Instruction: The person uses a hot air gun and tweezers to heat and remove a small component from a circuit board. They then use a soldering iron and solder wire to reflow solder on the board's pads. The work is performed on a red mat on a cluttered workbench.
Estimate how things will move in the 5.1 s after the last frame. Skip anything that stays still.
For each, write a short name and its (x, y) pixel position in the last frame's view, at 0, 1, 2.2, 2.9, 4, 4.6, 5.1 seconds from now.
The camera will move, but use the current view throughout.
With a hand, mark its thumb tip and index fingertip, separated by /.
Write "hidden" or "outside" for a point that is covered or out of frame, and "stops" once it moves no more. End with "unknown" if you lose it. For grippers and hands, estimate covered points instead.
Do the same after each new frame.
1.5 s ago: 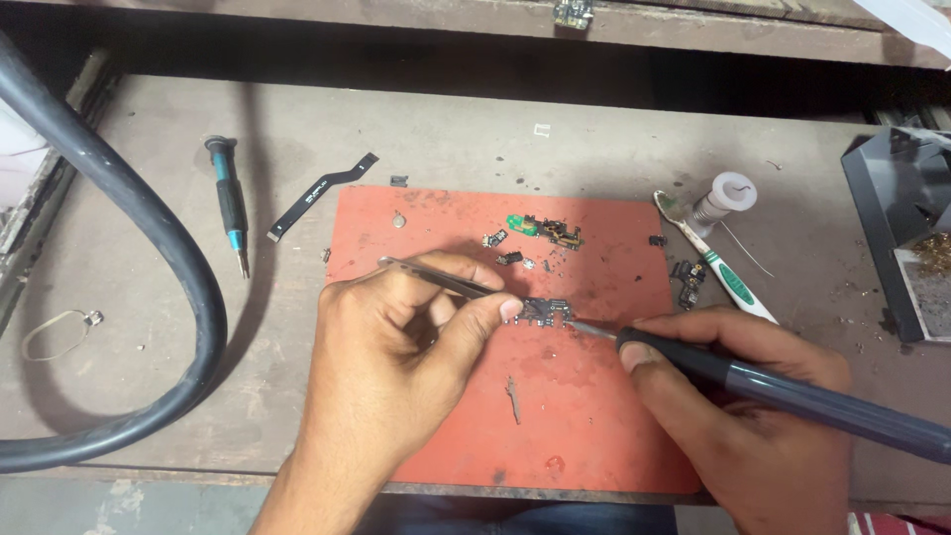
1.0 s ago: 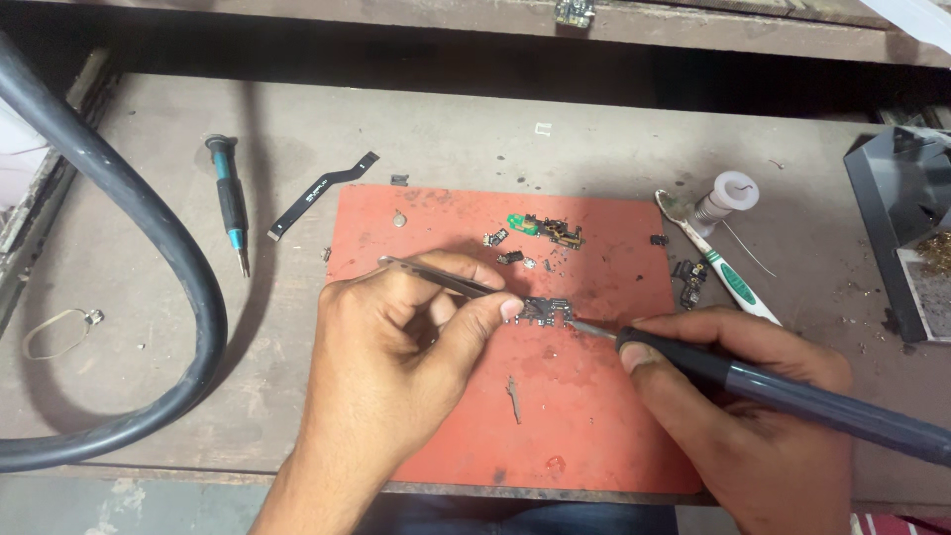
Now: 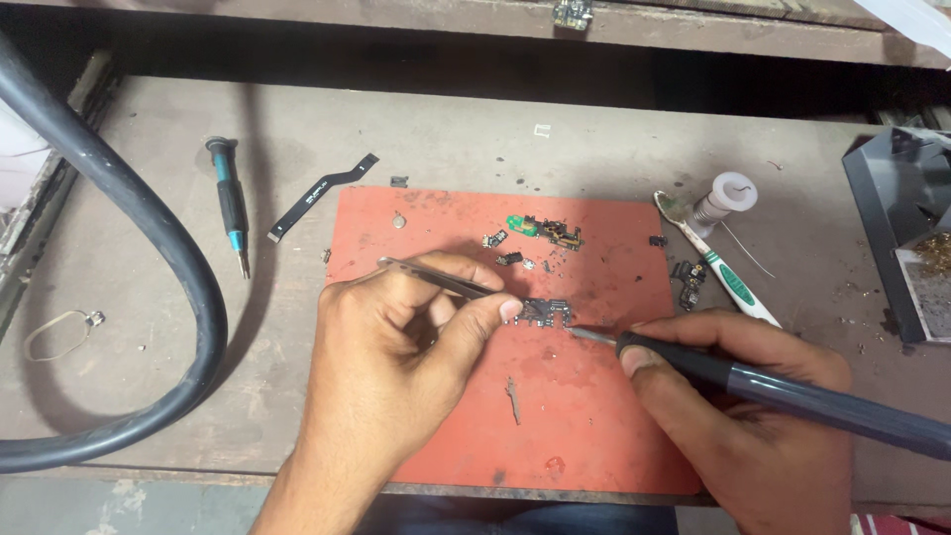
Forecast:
right hand: (641, 359)/(645, 341) (638, 355)/(640, 334) (649, 357)/(660, 339) (651, 357)/(656, 343) (655, 363)/(659, 343) stops

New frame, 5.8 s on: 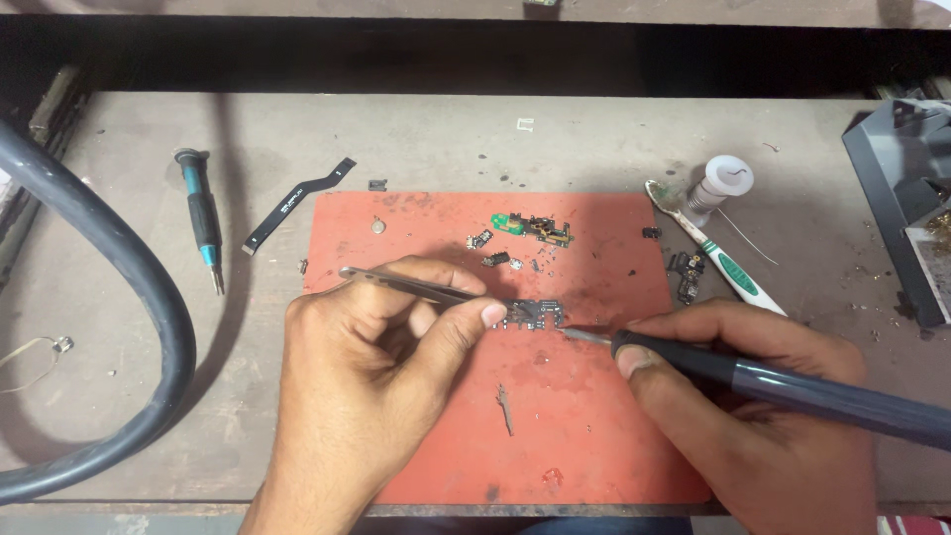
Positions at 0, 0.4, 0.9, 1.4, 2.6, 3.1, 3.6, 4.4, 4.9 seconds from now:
soldering iron: (765, 382) (762, 380) (761, 381) (750, 384) stops
right hand: (641, 361)/(641, 345) (637, 361)/(633, 345) (632, 354)/(634, 335) (624, 363)/(621, 341) (620, 362)/(620, 335) stops

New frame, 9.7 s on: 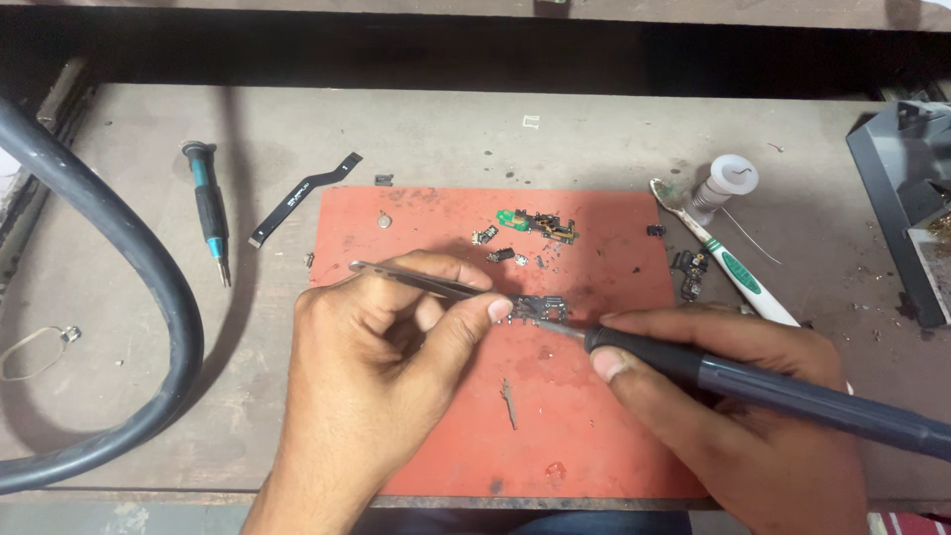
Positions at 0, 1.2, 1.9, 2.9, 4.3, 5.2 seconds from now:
metal tweezers: (431, 284) (429, 283) (429, 284) (429, 283) (410, 274) (394, 283)
soldering iron: (741, 385) (744, 379) (741, 379) (745, 379) (773, 364) (782, 362)
left hand: (492, 302)/(481, 297) (490, 301)/(483, 296) (492, 300)/(485, 296) (494, 298)/(483, 298) (470, 290)/(459, 287) (459, 300)/(436, 288)
right hand: (619, 370)/(612, 336) (618, 365)/(620, 335) (615, 366)/(612, 333) (619, 370)/(612, 336) (639, 332)/(637, 314) (647, 328)/(642, 310)

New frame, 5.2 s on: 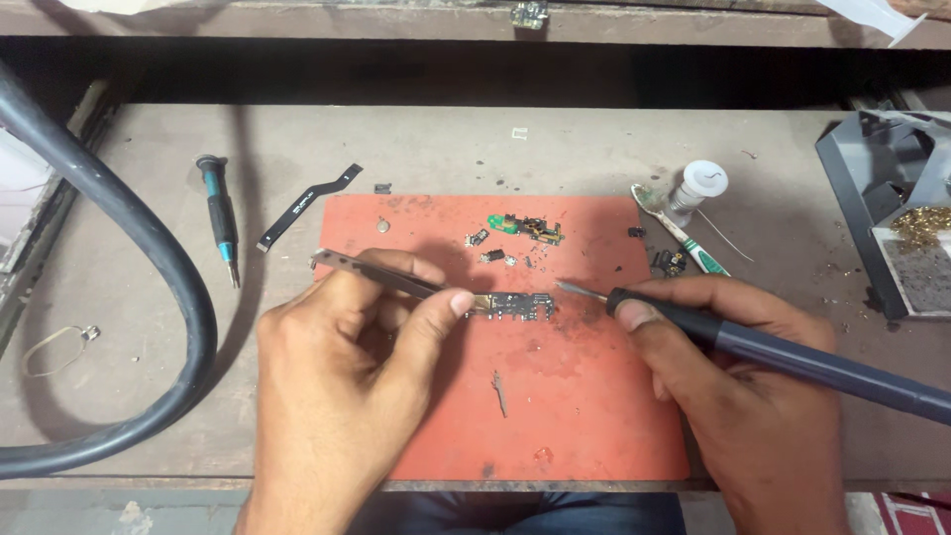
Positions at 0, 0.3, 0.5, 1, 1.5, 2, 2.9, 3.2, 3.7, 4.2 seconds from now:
metal tweezers: (392, 278) (459, 275) (464, 271) (460, 266) (468, 262) (487, 286) (469, 270) (463, 271) (462, 262) (457, 258)
small black circuit board: (511, 305) (511, 305) (511, 305) (511, 305) (511, 305) (545, 308) (547, 301) (549, 305) (541, 302) (540, 300)
left hand: (454, 293)/(432, 283) (514, 294)/(498, 283) (516, 290)/(499, 283) (508, 287)/(492, 283) (513, 286)/(493, 280) (529, 296)/(512, 286) (497, 300)/(501, 282) (496, 297)/(500, 281) (503, 295)/(498, 279) (496, 288)/(492, 276)
right hand: (632, 319)/(628, 304) (630, 319)/(628, 300) (628, 321)/(628, 305) (626, 320)/(625, 304) (626, 320)/(626, 300) (628, 317)/(628, 297) (634, 321)/(634, 299) (634, 321)/(634, 299) (627, 340)/(626, 309) (622, 345)/(621, 315)

